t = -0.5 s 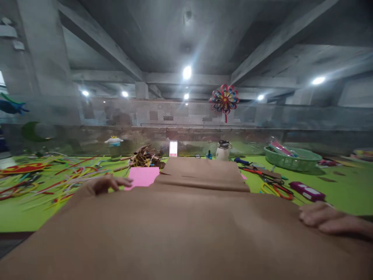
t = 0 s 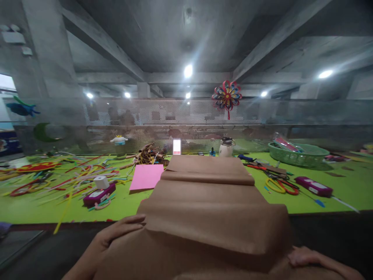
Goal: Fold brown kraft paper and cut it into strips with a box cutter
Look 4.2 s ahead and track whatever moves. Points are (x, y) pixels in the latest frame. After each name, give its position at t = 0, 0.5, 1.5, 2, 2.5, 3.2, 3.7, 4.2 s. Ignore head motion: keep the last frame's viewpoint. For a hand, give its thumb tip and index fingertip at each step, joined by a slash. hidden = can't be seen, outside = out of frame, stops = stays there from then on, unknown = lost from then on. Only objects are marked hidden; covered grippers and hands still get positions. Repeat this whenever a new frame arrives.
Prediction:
large brown kraft paper sheet: (204, 218) (201, 220) (206, 219) (210, 203) (212, 203) (214, 222) (215, 221) (217, 221)
left hand: (130, 242)/(142, 228) (145, 202)/(152, 200) (152, 205)/(159, 199) unknown

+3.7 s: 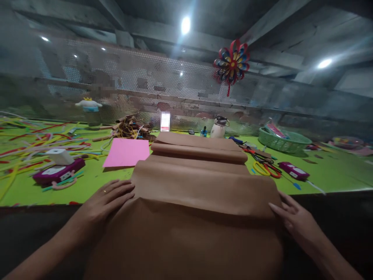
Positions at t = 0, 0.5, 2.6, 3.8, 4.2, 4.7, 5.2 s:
large brown kraft paper sheet: (198, 198) (200, 198) (192, 192) (194, 184) (196, 175) (199, 186) (191, 191)
left hand: (121, 206)/(136, 196) (101, 254)/(128, 234) unknown
right hand: (270, 205)/(273, 188) (280, 216)/(278, 197) unknown

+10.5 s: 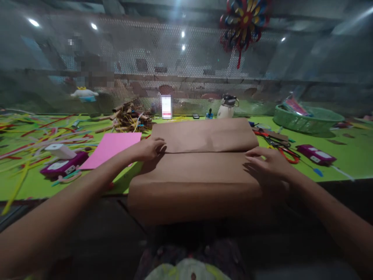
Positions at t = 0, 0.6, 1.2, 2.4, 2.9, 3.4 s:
large brown kraft paper sheet: (204, 165) (206, 175) (205, 169) (201, 166) (202, 162) (201, 148)
left hand: (161, 152)/(165, 150) (140, 201)/(155, 185) (178, 177)/(178, 162) (174, 150)/(172, 143) (181, 209)/(188, 183) (154, 183)/(157, 190)
right hand: (248, 160)/(245, 159) (305, 208)/(299, 192) (257, 152)/(260, 148) (244, 129)/(244, 130) (255, 213)/(238, 188) unknown

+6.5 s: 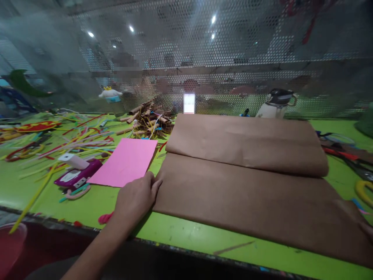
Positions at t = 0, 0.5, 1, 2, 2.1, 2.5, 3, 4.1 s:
large brown kraft paper sheet: (242, 175) (233, 166) (229, 165) (243, 174) (245, 174) (235, 167) (227, 164) (226, 163)
left hand: (159, 180)/(151, 186) (173, 182)/(177, 185) (212, 190)/(223, 184) (245, 239)/(238, 197) (246, 239)/(238, 197) (245, 232)/(238, 194) (241, 222)/(239, 192) (240, 219)/(239, 189)

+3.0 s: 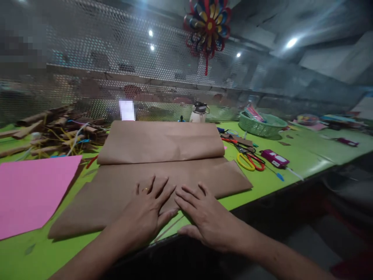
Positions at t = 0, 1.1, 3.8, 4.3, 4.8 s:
left hand: (176, 210)/(176, 186) (176, 208)/(176, 185) (188, 190)/(183, 197) (219, 195)/(224, 186) (215, 201)/(217, 190)
right hand: (180, 233)/(175, 200) (238, 205)/(238, 187) (253, 157)/(250, 160) (217, 141)/(218, 137) unknown

